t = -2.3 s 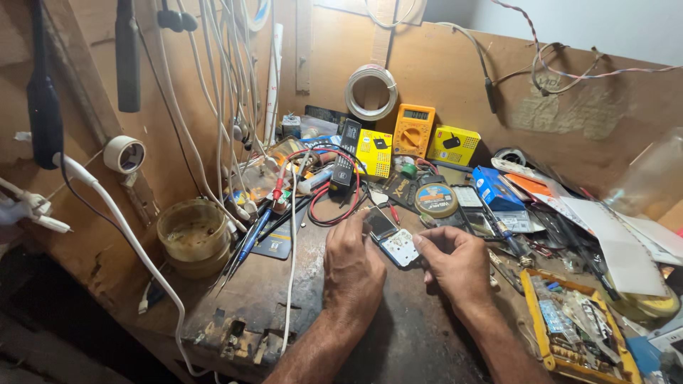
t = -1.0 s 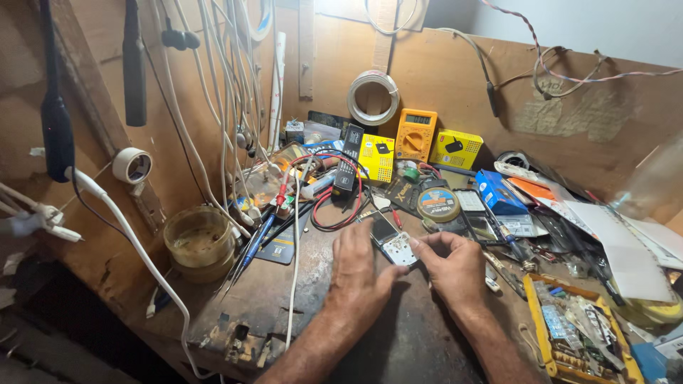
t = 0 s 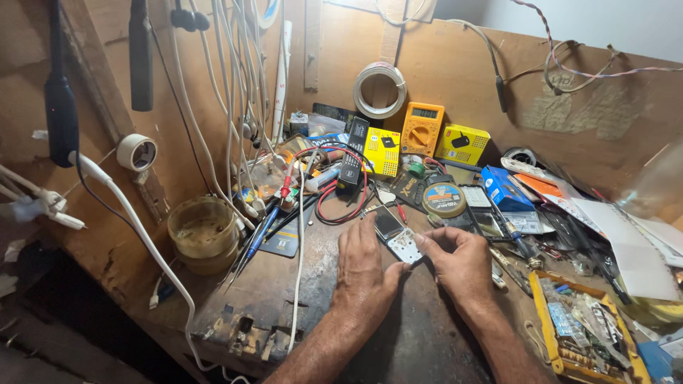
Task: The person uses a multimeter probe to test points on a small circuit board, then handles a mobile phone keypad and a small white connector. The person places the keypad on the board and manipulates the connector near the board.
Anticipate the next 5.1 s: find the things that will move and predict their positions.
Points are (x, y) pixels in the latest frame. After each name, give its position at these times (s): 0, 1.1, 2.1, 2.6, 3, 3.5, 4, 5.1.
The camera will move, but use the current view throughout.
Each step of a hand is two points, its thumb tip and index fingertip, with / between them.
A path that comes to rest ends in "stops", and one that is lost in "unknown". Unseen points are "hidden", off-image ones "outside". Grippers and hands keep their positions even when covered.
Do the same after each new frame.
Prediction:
white keypad membrane: (406, 246) (406, 246) (404, 229) (399, 231) (403, 227) (410, 239) (407, 243) (418, 222)
opened mobile phone board with screen: (397, 236) (396, 235) (396, 243) (396, 243) (396, 243) (396, 243) (396, 243) (390, 218)
left hand: (403, 268)/(371, 214) (402, 270)/(374, 217) (389, 240)/(384, 229) (386, 240)/(384, 229) (387, 241)/(387, 234) (377, 265)/(372, 226) (370, 265)/(377, 246) (409, 248)/(360, 186)
right hand: (419, 238)/(422, 242) (418, 237)/(422, 240) (421, 232)/(420, 235) (419, 230)/(417, 224) (414, 233)/(413, 230) (425, 238)/(422, 237) (420, 242)/(418, 241) (431, 227)/(431, 225)

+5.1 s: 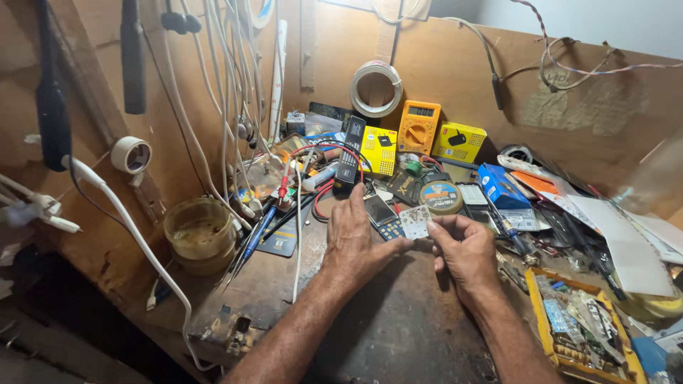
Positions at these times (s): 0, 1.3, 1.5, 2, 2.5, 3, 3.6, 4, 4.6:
white keypad membrane: (415, 222) (405, 227) (397, 231) stops
left hand: (406, 248)/(356, 187) (368, 255)/(368, 230) (370, 278)/(379, 248) (416, 286)/(395, 246) (418, 286)/(395, 246) (418, 287)/(393, 247) (419, 288)/(393, 247) (422, 281)/(396, 248) (420, 279)/(398, 248)
right hand: (427, 227)/(427, 225) (419, 226)/(418, 224) (413, 227)/(411, 226) (412, 228)/(411, 226) unknown

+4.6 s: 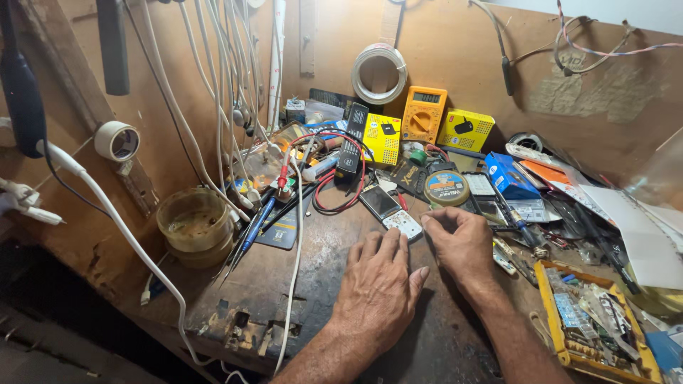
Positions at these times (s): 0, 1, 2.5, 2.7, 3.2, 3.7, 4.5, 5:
left hand: (427, 273)/(403, 241) (427, 275)/(400, 234) (344, 206)/(311, 146) (92, 165)/(79, 87) outside outside outside outside
right hand: (426, 217)/(429, 217) (419, 221)/(423, 218) (402, 199)/(402, 192) (299, 151)/(297, 138) (35, 91)/(64, 87) (71, 145)/(84, 120) (79, 71)/(94, 50) (274, 118)/(280, 112)

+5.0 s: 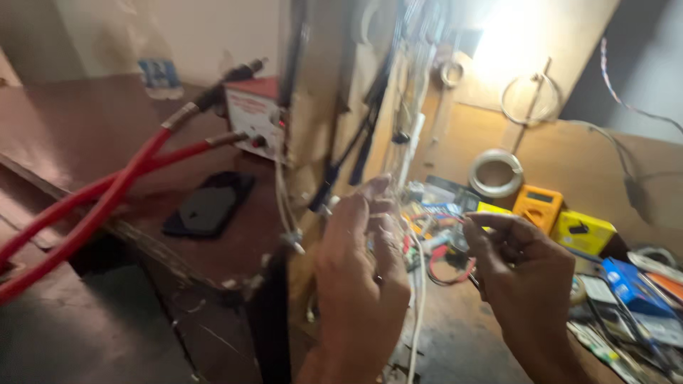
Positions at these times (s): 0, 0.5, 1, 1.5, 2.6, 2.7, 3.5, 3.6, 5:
small roll of tape: (358, 234) (358, 234) (358, 234) (358, 234) hidden hidden (578, 315) (578, 314) (570, 318)
left hand: (375, 241)/(380, 193) (384, 257)/(404, 235) (458, 324)/(467, 301) (372, 276)/(365, 252) (607, 273)/(592, 260) (616, 292)/(608, 279) (579, 315)/(582, 301) (582, 318)/(582, 299) (572, 310)/(584, 306)
right hand: (470, 235)/(470, 230) (525, 313)/(522, 306) (520, 322)/(522, 310) (390, 249)/(395, 233) (596, 280)/(610, 269) (607, 300)/(621, 284) (606, 319)/(604, 308) (604, 319)/(602, 308) (591, 321)/(586, 313)

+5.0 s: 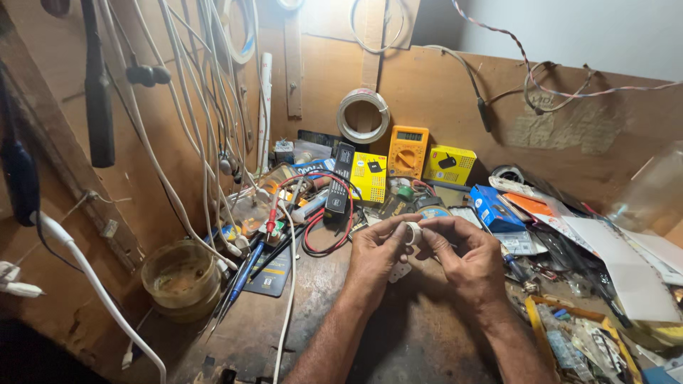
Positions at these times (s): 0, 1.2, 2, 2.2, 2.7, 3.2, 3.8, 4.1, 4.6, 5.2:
left hand: (408, 226)/(419, 218) (410, 234)/(420, 230) (406, 230)/(408, 229) (423, 237)/(411, 226) (420, 237)/(417, 235) (411, 238)/(411, 234) stops
right hand: (424, 233)/(420, 226) (422, 237)/(424, 243) (425, 236)/(424, 238) (427, 231)/(426, 233) (434, 229)/(433, 230) (420, 238)/(418, 225) (428, 233)/(432, 217) (420, 236)/(426, 218) (438, 225)/(447, 217) (416, 239)/(419, 230)

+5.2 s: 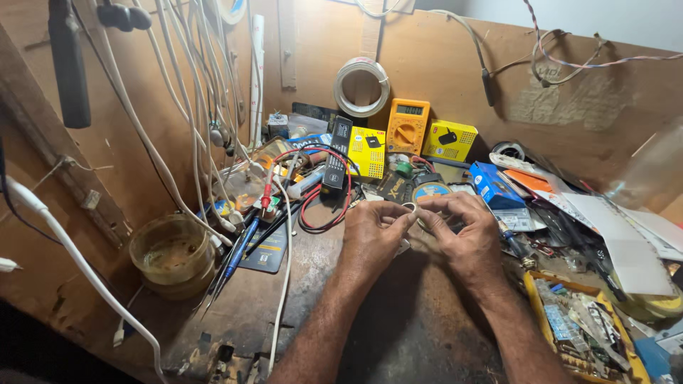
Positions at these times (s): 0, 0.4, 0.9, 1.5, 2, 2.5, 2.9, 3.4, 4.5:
small roll of tape: (409, 210) (412, 213) (410, 214) (414, 211) (374, 203) (352, 220) (336, 232) stops
strip of clear tape: hidden hidden hidden hidden (440, 200) (430, 203) (417, 202) (416, 207) (404, 217)
left hand: (414, 214)/(411, 211) (416, 216)/(410, 211) (415, 219)/(410, 214) (418, 217)/(413, 216) (387, 205)/(368, 190) (360, 218)/(347, 195) (402, 206)/(397, 186) (402, 209)/(392, 191) (403, 229)/(393, 189)
right hand: (420, 215)/(423, 206) (423, 216)/(429, 212) (422, 217)/(428, 213) (429, 213)/(421, 217) (451, 200)/(438, 203) (439, 199)/(422, 210) (436, 200)/(417, 209) (434, 200)/(416, 208) (417, 227)/(422, 218)

